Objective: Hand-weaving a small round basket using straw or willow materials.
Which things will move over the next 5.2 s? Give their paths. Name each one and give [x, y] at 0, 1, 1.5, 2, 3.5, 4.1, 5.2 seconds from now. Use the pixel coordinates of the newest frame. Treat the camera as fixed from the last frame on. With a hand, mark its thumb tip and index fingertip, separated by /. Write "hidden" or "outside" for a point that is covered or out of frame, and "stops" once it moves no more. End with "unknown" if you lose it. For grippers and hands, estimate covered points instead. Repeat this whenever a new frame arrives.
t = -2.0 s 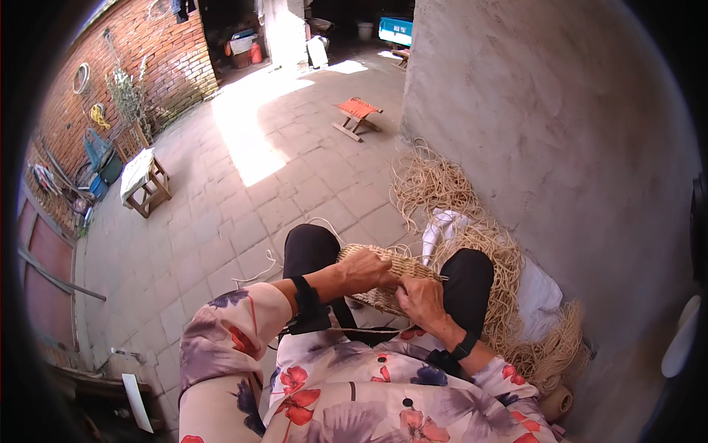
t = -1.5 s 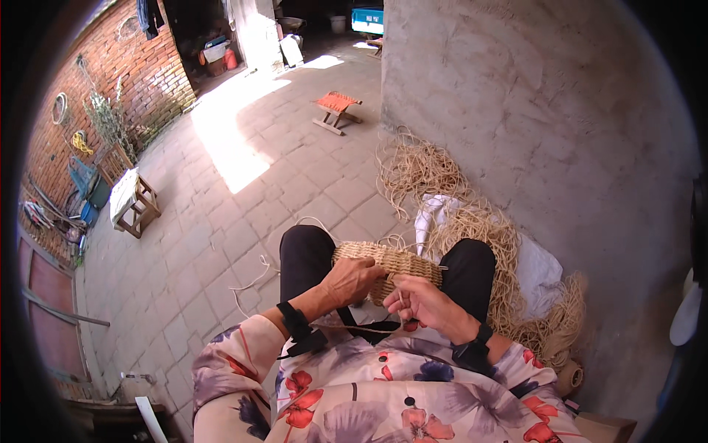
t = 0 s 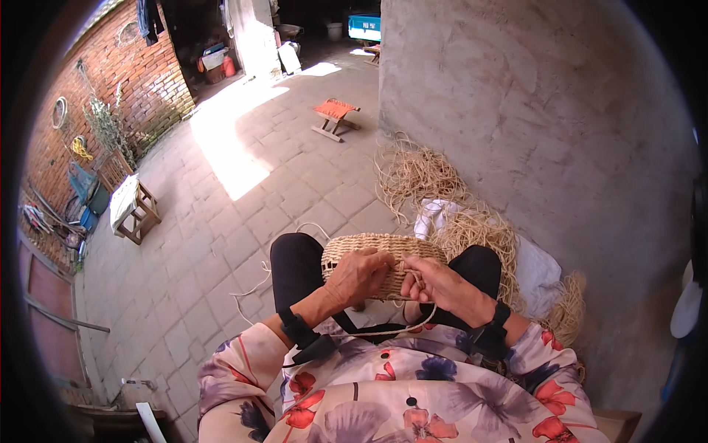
long straw weaving strand: [398, 330] [386, 320] [381, 332] [384, 329] [386, 320] [389, 317] [378, 321]
left hand: [384, 271]/[390, 265] [327, 241]/[325, 233] [363, 251]/[363, 243] [383, 268]/[383, 264] [376, 267]/[374, 261] [325, 242]/[325, 240] [358, 272]/[355, 269]
right hand: [409, 256]/[400, 279] [427, 233]/[422, 222] [399, 265]/[396, 258] [401, 271]/[402, 269] [400, 257]/[395, 242] [451, 252]/[450, 246] [449, 253]/[447, 250]

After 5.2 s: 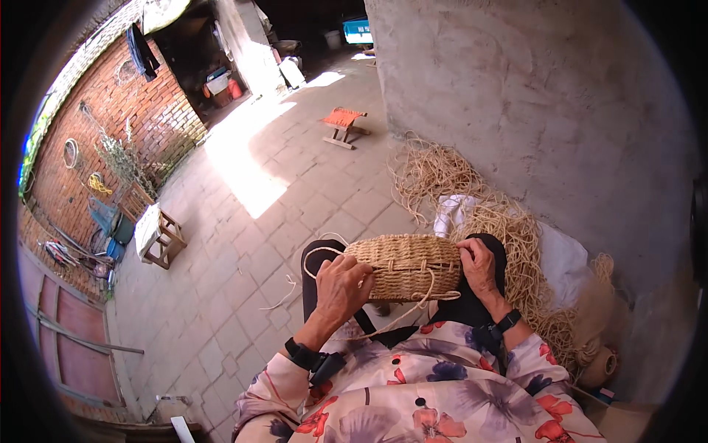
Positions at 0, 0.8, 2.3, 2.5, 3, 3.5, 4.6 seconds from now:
long straw weaving strand: [393, 324] [426, 342] [341, 266] [357, 262] [350, 232] [372, 245] [379, 264]
left hand: [370, 278]/[367, 275] [365, 276]/[364, 275] [342, 267]/[342, 260] [365, 273]/[362, 270] [364, 273]/[354, 274] [369, 283]/[358, 281] [362, 275]/[356, 274]
right hand: [464, 250]/[461, 246] [464, 250]/[462, 247] [447, 264]/[444, 261] [446, 269]/[442, 266] [430, 269]/[422, 264] [434, 269]/[424, 266] [418, 257]/[409, 249]

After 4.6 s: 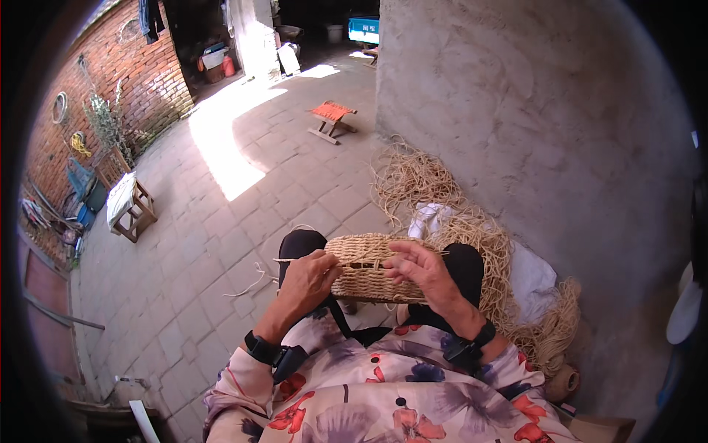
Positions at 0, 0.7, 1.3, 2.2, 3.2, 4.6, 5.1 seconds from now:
round woven straw basket: [381, 268] [373, 267] [371, 268] [376, 267] [371, 268] [369, 268] [364, 270]
long straw weaving strand: [360, 261] [312, 296] [285, 291] [285, 294] [283, 299] [330, 280] [382, 293]
left hand: [341, 271]/[334, 270] [384, 307]/[385, 308] [344, 270]/[344, 265] [348, 265]/[354, 268] [339, 271]/[338, 278] [317, 267]/[321, 265] [357, 269]/[363, 268]
right hand: [401, 259]/[391, 250] [388, 258]/[381, 243] [385, 264]/[386, 261] [373, 264]/[378, 263] [356, 261]/[360, 256] [372, 300]/[354, 262] [412, 294]/[410, 250]

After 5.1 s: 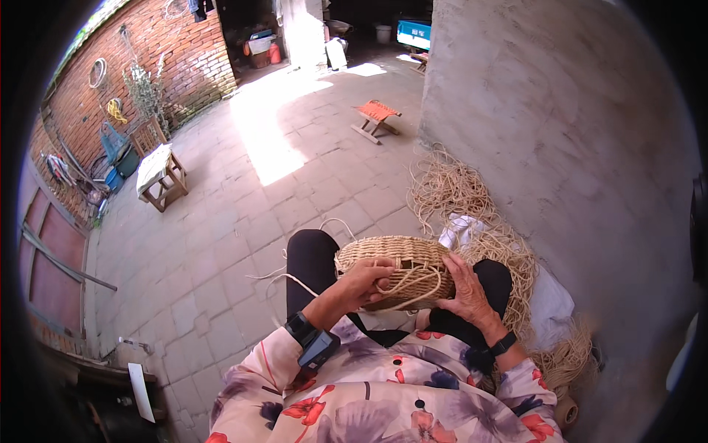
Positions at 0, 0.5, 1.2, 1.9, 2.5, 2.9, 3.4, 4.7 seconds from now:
round woven straw basket: [395, 271] [413, 269] [408, 269] [408, 268] [406, 269] [406, 269] [406, 270] [411, 272]
long straw weaving strand: [409, 297] [396, 316] [398, 311] [398, 310] [394, 313] stops
left hand: [389, 270]/[394, 270] [412, 251]/[415, 244] [402, 267]/[402, 264] [402, 265]/[403, 262] [399, 271]/[401, 266] [402, 270]/[394, 268] [406, 263]/[401, 263] [387, 253]/[391, 250]
right hand: [437, 302]/[442, 258] [418, 281]/[420, 262] [438, 266]/[441, 266] [420, 266]/[420, 262] [418, 265]/[415, 256] [420, 264]/[420, 254] [422, 265]/[421, 254] [397, 264]/[393, 257]

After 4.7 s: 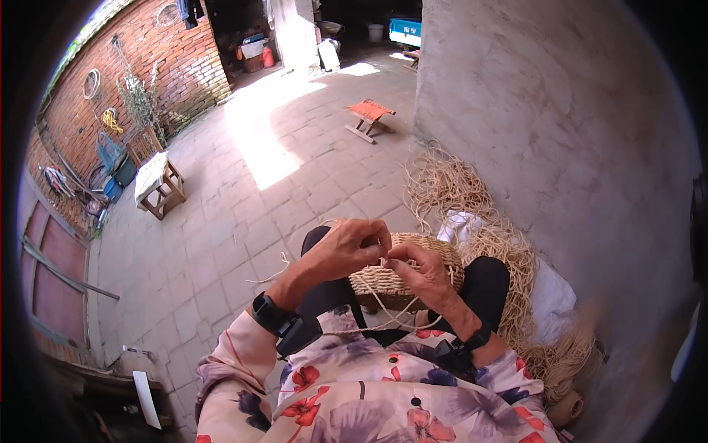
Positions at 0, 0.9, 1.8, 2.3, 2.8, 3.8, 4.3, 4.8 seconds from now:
long straw weaving strand: [387, 315] [382, 326] [370, 303] [302, 264] [325, 270] [464, 264] [289, 272] [316, 271]
left hand: [379, 253]/[383, 250] [377, 265]/[374, 265] [365, 265]/[365, 263] [242, 267]/[239, 267] [298, 267]/[297, 251] [336, 268]/[334, 258] [237, 277]/[234, 275] [402, 260]/[405, 253]
right hand: [390, 264]/[387, 257] [389, 270]/[387, 264] [365, 253]/[371, 242] [469, 246]/[472, 235] [448, 283]/[454, 287] [491, 242]/[479, 250] [467, 262]/[462, 253] [451, 262]/[448, 260]

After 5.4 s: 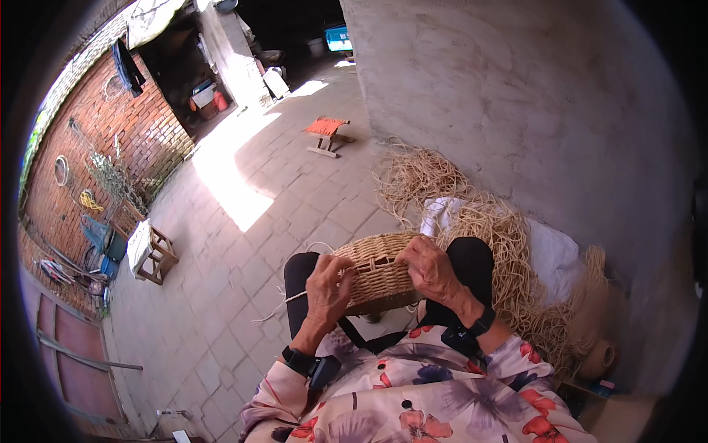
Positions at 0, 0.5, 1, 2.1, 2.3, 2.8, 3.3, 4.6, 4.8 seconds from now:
long straw weaving strand: [292, 298] [321, 275] [340, 279] [425, 251] [436, 254] [414, 264] [459, 255] [404, 296] [460, 297]
left hand: [352, 274]/[350, 269] [331, 292]/[328, 290] [335, 287]/[335, 285] [401, 291]/[409, 281] [377, 287]/[384, 276] [338, 288]/[345, 277] [292, 273]/[300, 275] [375, 305]/[373, 306] [390, 297]/[387, 299]
right hand: [413, 265]/[403, 261] [379, 270]/[371, 267] [373, 269]/[364, 267] [441, 249]/[437, 245] [448, 251]/[442, 248] [427, 268]/[423, 254] [509, 227]/[505, 233] [421, 285]/[422, 272] [401, 304]/[401, 295]

